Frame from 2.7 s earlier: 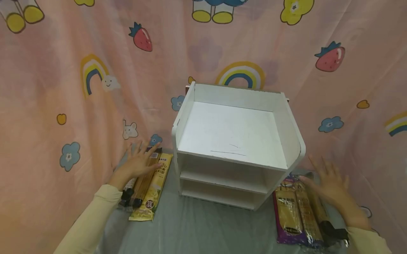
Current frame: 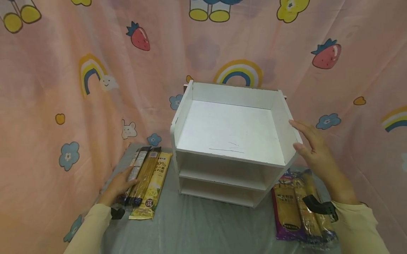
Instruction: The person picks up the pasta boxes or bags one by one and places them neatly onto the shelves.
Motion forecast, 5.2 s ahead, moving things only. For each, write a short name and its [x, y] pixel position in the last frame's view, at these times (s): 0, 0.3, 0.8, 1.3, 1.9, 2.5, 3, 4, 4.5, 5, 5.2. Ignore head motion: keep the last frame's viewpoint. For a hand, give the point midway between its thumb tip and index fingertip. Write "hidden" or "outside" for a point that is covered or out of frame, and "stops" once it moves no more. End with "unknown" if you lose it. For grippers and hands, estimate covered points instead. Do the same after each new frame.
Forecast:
blue spaghetti bag with white label: [134, 174] [134, 174] [133, 172] [132, 169] [132, 159] [135, 137] [138, 133] [153, 105] [173, 100] [190, 98] [195, 99]
left hand: [143, 172] [141, 171] [137, 169] [135, 166] [134, 158] [134, 137] [138, 133] [149, 104] [169, 98] [187, 93] [192, 93]

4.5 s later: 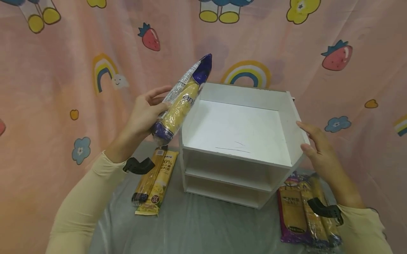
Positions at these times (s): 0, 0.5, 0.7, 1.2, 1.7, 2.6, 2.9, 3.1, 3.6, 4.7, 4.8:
blue spaghetti bag with white label: [182, 99] [200, 96] [204, 98] [204, 108] [204, 131] [205, 131] [205, 130] [204, 128] [203, 128] stops
left hand: [178, 96] [195, 92] [200, 92] [203, 102] [209, 113] [215, 151] [214, 148] [215, 146] [216, 145] [183, 136] [180, 136]

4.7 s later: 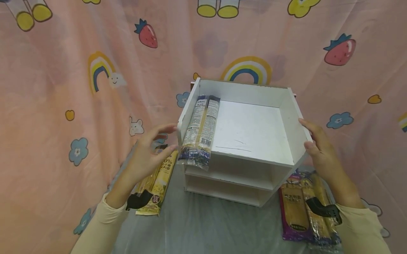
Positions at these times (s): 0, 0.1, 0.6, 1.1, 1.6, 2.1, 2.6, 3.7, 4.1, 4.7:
clear spaghetti bag with dark ends: [148, 182] [148, 182] [148, 182] [148, 182] [148, 182] [151, 173] [151, 172] [150, 171] [148, 170] [148, 157]
left hand: [182, 136] [179, 136] [167, 142] [159, 159] [158, 168] [158, 172] [159, 173] [154, 171] [151, 171] [149, 159]

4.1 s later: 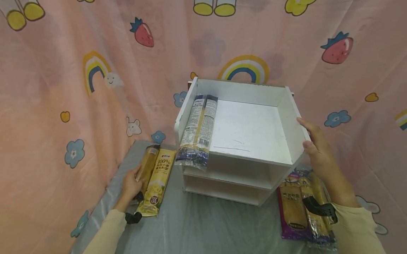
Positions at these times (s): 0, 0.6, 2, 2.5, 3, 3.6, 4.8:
clear spaghetti bag with dark ends: [146, 171] [145, 160] [157, 119] [165, 101] [197, 98] [213, 115] [220, 133]
left hand: [149, 171] [146, 160] [158, 118] [166, 99] [198, 94] [215, 106] [224, 119]

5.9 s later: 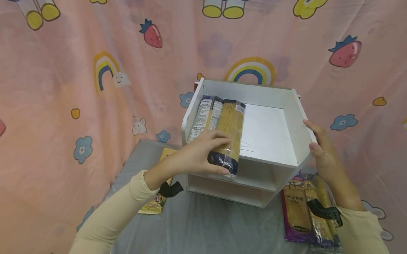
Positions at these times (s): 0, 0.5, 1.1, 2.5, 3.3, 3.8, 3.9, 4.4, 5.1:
left hand: [235, 156] [237, 155] [237, 151] [217, 147] [218, 144] [217, 143] [215, 143] [182, 136] [170, 152]

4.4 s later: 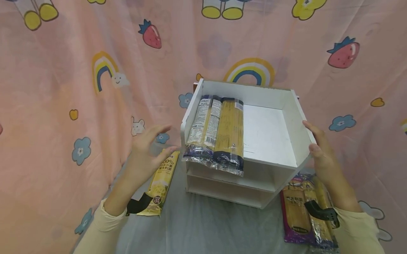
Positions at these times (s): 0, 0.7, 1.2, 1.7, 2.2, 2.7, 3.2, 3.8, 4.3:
left hand: [181, 137] [169, 153] [171, 166] [169, 176] [168, 179] stops

